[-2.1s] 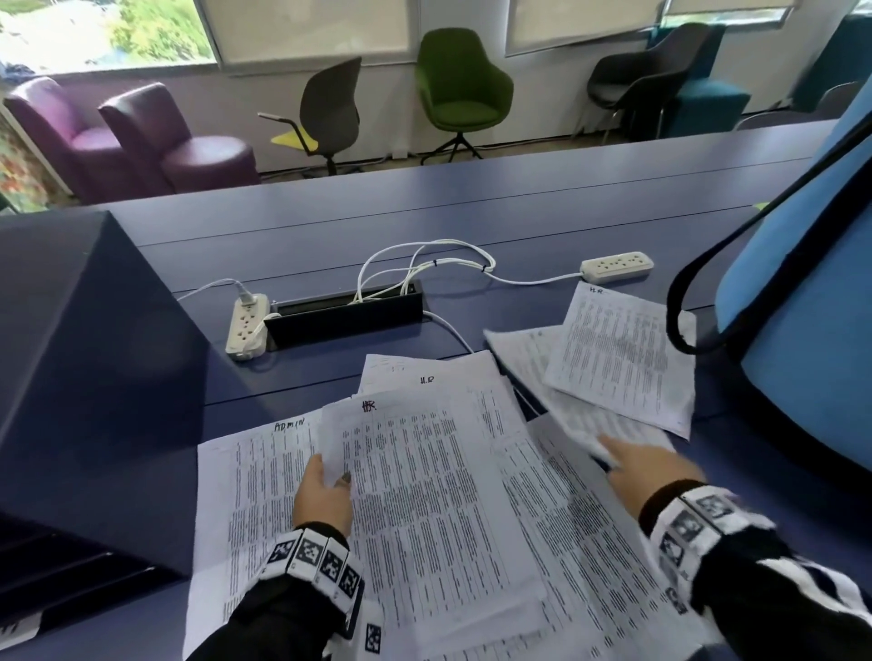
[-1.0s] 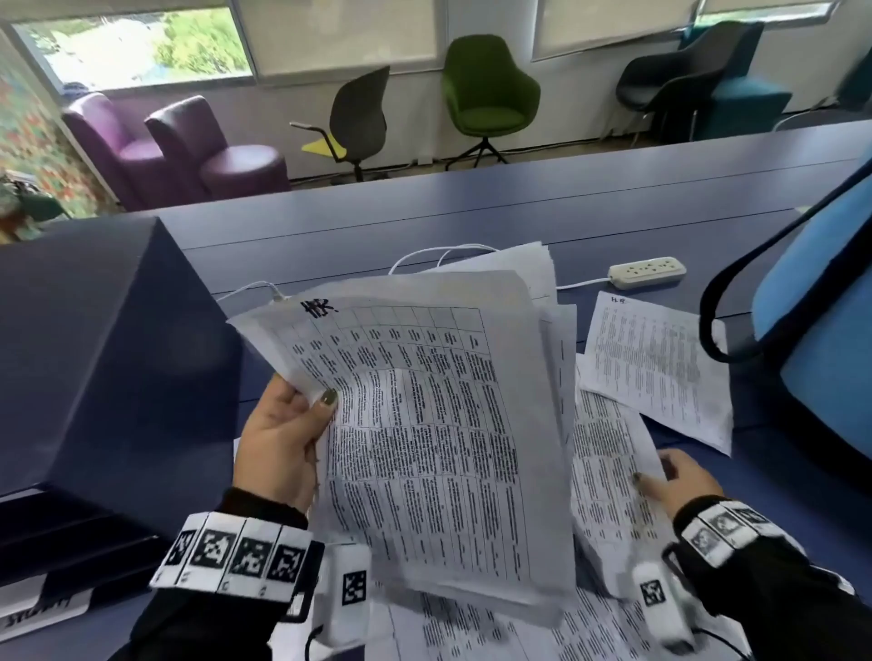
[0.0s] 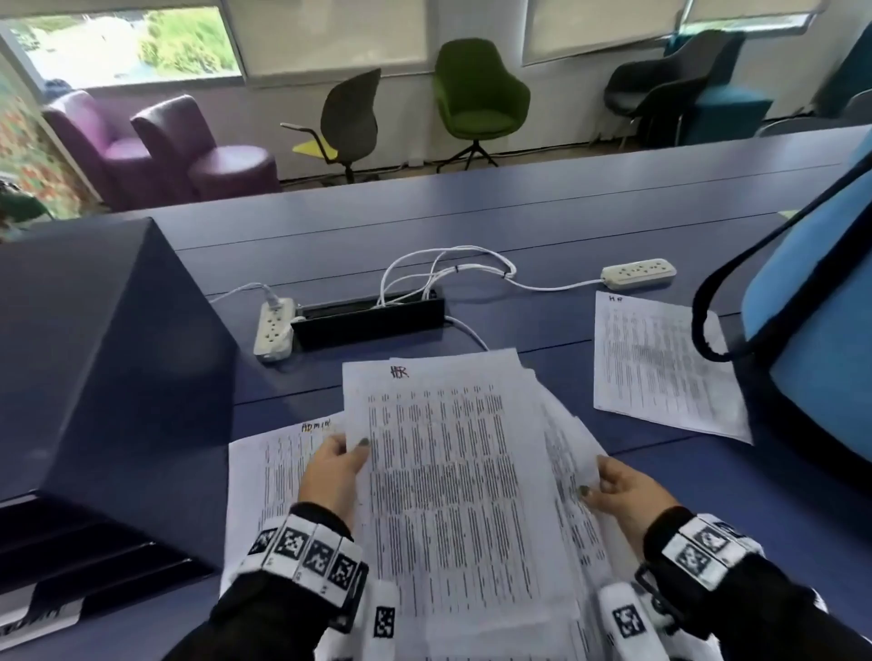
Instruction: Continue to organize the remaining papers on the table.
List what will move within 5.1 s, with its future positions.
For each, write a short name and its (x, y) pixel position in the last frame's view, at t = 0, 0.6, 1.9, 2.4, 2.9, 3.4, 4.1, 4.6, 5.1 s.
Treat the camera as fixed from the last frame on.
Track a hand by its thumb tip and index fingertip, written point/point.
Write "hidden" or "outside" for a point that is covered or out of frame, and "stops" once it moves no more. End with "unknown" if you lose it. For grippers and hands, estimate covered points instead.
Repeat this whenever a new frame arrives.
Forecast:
stack of printed H.R. papers: (450, 497) (455, 521) (457, 538) (464, 560) (460, 542) (480, 536) (364, 437) (342, 341) (459, 519)
printed sheet with H.R. corner label: (665, 365) (665, 365) (514, 431) (454, 533) hidden hidden hidden hidden hidden
printed sheet marked TASK LIST: (588, 497) (588, 497) (588, 497) (588, 497) (588, 497) (588, 497) (556, 531) (551, 531) (554, 470)
left hand: (365, 440)/(373, 436) (383, 481)/(378, 471) (388, 484)/(368, 459) (403, 482)/(371, 474) (406, 499)/(374, 462) (422, 487)/(383, 444) (287, 406)/(280, 385) (235, 372)/(173, 331) (382, 492)/(377, 460)
right hand: (574, 500)/(568, 468) (583, 448)/(576, 448) (491, 489)/(460, 475) (458, 628)/(421, 633) (510, 503)/(509, 446) (535, 479)/(538, 460) (541, 517)/(555, 448) (552, 511)/(555, 453) (528, 497)/(525, 482)

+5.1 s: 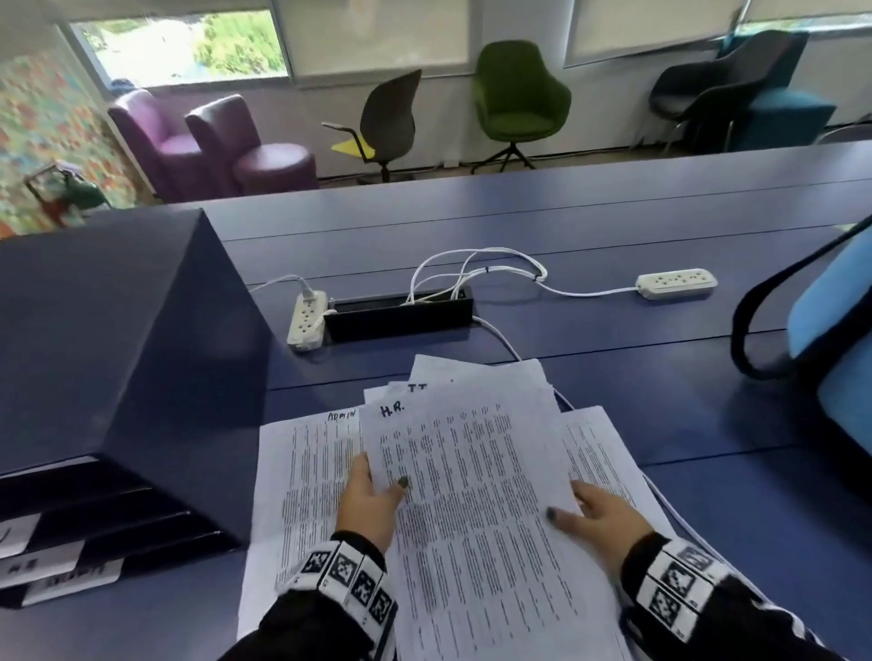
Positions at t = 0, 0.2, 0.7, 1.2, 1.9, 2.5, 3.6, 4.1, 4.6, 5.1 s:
stack of printed H.R. papers: (477, 518) (493, 517) (476, 516) (452, 514) (463, 512) (481, 502) (484, 502) (483, 527) (444, 553) (421, 549)
printed sheet with black H.R. heading: (478, 382) (478, 382) (478, 382) (473, 392) (470, 386) (476, 401) (517, 347) (625, 315) (523, 432) (474, 438)
left hand: (402, 484)/(399, 452) (420, 478)/(410, 436) (416, 476)/(417, 449) (384, 496)/(388, 496) (402, 484)/(401, 463) (428, 471)/(433, 454) (429, 479)/(435, 468) (407, 494)/(406, 499) (348, 523)/(352, 514) (335, 524)/(363, 455)
right hand: (547, 502)/(545, 487) (566, 525)/(560, 495) (581, 482)/(567, 474) (529, 395)/(520, 363) (516, 401)/(512, 395) (514, 405)/(521, 440) (578, 354)/(569, 340) (699, 218)/(702, 232) (581, 445)/(592, 451) (555, 531)/(528, 482)

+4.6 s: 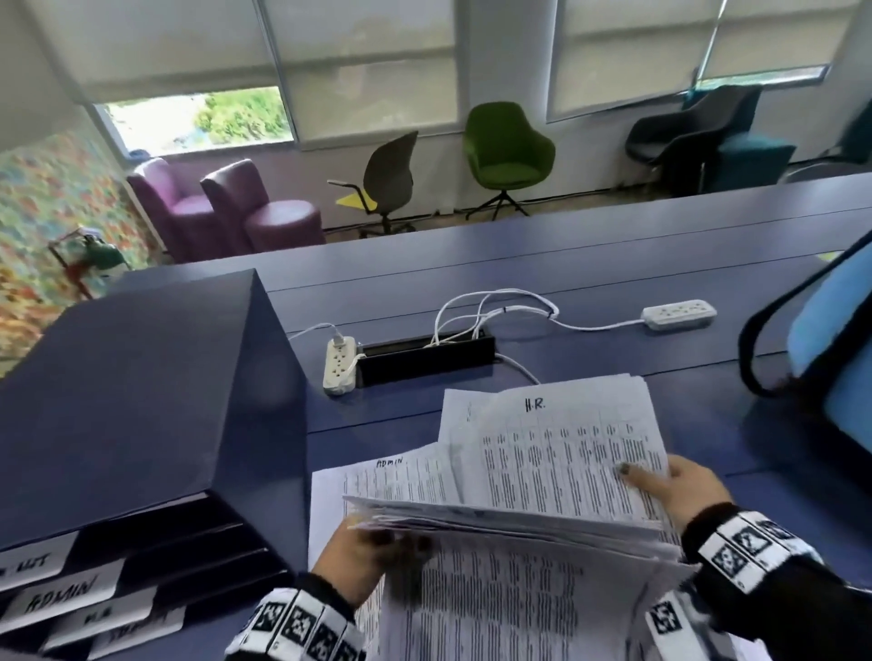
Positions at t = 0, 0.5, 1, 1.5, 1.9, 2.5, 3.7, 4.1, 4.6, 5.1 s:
stack of printed H.R. papers: (511, 572) (483, 574) (491, 557) (527, 568) (564, 570) (550, 542) (532, 534) (496, 563) (502, 568) (545, 488)
printed sheet with black H.R. heading: (565, 457) (513, 467) hidden hidden hidden hidden hidden hidden hidden hidden
printed sheet with black H.R. heading: hidden hidden hidden hidden (521, 432) (525, 435) (471, 376) (476, 402) (462, 489) hidden
left hand: (416, 551)/(424, 540) (397, 556)/(419, 487) (418, 507)/(423, 482) (460, 482)/(455, 457) (429, 434)/(444, 427) (473, 426)/(476, 429) (387, 376)/(394, 377) (395, 456)/(404, 450) (416, 457)/(428, 472) (372, 440)/(399, 453)
right hand: (621, 466)/(631, 471) (607, 548)/(578, 503) (575, 526)/(575, 497) (582, 559)/(599, 529) (641, 566)/(647, 546) (614, 536)/(612, 517) (601, 497)/(614, 461) (555, 520)/(559, 468) (568, 544)/(558, 484) (611, 430)/(601, 424)

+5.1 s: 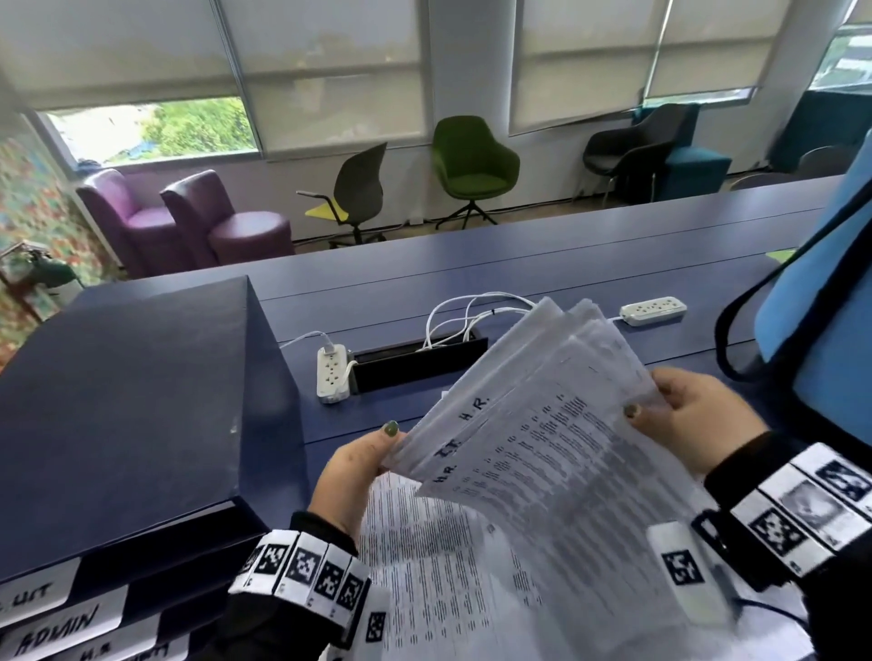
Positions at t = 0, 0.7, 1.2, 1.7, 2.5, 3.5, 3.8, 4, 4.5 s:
stack of printed H.R. papers: (572, 470) (571, 537) (566, 515) (570, 484) (556, 474) (591, 537) (583, 543) (574, 540) (576, 542)
printed sheet with bold red H.R. heading: (496, 410) (496, 410) (496, 410) (496, 410) (496, 410) (496, 410) (496, 410) (509, 410) (523, 353)
left hand: (404, 434)/(423, 449) (465, 533)/(460, 514) (439, 492)/(436, 494) (447, 520)/(436, 476) (452, 502)/(440, 480) (435, 446)/(432, 431) (445, 427)/(432, 423) (458, 427)/(456, 431) (460, 352)/(466, 358)
right hand: (625, 413)/(618, 407) (632, 510)/(636, 469) (684, 521)/(685, 464) (695, 480)/(689, 444) (651, 472)/(668, 430) (647, 502)/(658, 488) (637, 509)/(641, 505) stops

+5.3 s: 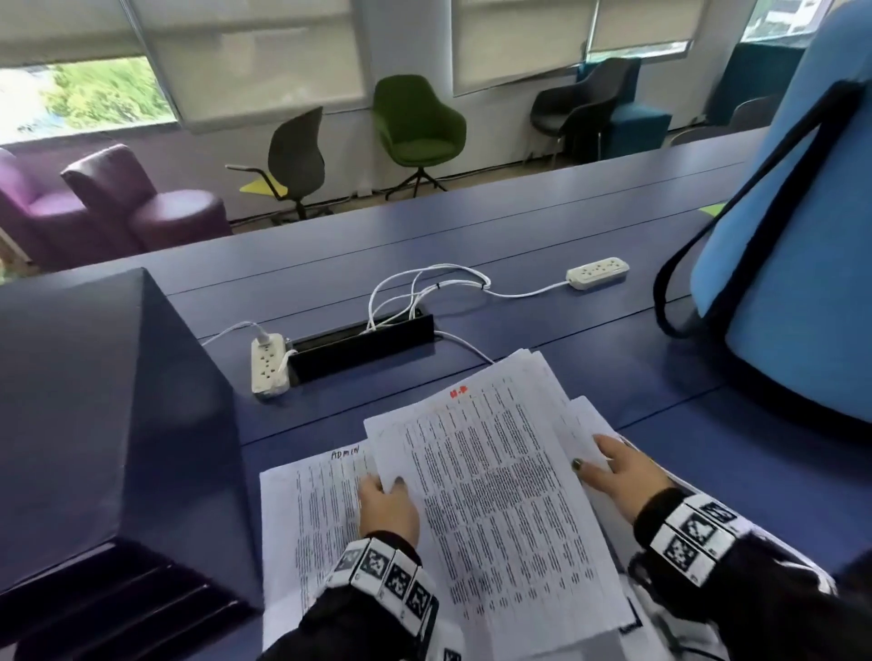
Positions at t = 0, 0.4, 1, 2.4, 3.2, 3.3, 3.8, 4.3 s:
stack of printed H.R. papers: (511, 497) (536, 535) (636, 531) (609, 516) (608, 523) (606, 521) stops
printed sheet with bold red H.R. heading: (490, 504) (529, 535) hidden hidden hidden hidden hidden hidden
printed sheet with thin red H.R. heading: hidden hidden hidden hidden hidden hidden (508, 445) (468, 455)
printed sheet marked ADMIN: (313, 532) (313, 532) (336, 533) (340, 534) (325, 520) (322, 520) (339, 517) (339, 517)
printed sheet marked TASK LIST: hidden hidden (525, 483) (490, 492) (482, 507) (482, 507) (503, 534) (495, 509)
left hand: (396, 475)/(389, 478) (469, 522)/(454, 508) (444, 555)/(431, 477) (485, 514)/(459, 452) (420, 492)/(409, 476) (425, 484)/(410, 462) (493, 488)/(494, 495) (441, 434)/(451, 416)
right hand: (575, 463)/(572, 443) (581, 515)/(603, 462) (700, 538)/(711, 506) (657, 515)/(662, 501) (650, 526)/(658, 515) (653, 527)/(659, 516) (658, 529)/(660, 521) (654, 522)/(664, 515)

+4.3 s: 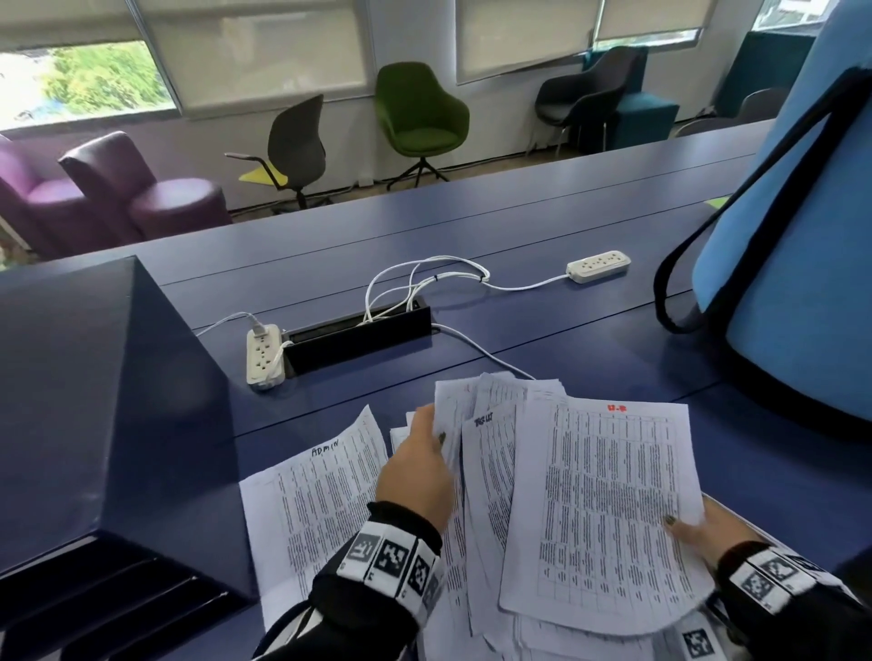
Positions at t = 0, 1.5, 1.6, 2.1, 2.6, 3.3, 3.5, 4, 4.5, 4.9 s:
stack of printed H.R. papers: (602, 511) (625, 460) (630, 453) (622, 406) (615, 398) (561, 498) (554, 501) (582, 504) (592, 502) (586, 508)
printed sheet with thin red H.R. heading: (461, 450) (546, 497) (547, 491) (440, 445) (422, 447) hidden hidden hidden hidden hidden
printed sheet marked TASK LIST: (488, 504) hidden hidden hidden hidden hidden hidden (462, 486) (492, 465) (480, 469)
left hand: (433, 429)/(444, 411) (451, 440)/(451, 449) (453, 437)/(453, 456) (348, 421)/(355, 415) (369, 405)/(375, 387) (452, 440)/(446, 440) (490, 483)/(469, 445) (409, 490)/(437, 450) (473, 474)/(502, 463) (426, 471)/(404, 439)
right hand: (649, 518)/(659, 511) (623, 494)/(613, 455) (622, 494)/(614, 451) (694, 416)/(689, 379) (713, 408)/(690, 362) (605, 495)/(610, 474) (614, 504)/(607, 477) (639, 489)/(641, 468) (632, 494)/(643, 478) (633, 496)/(645, 482)

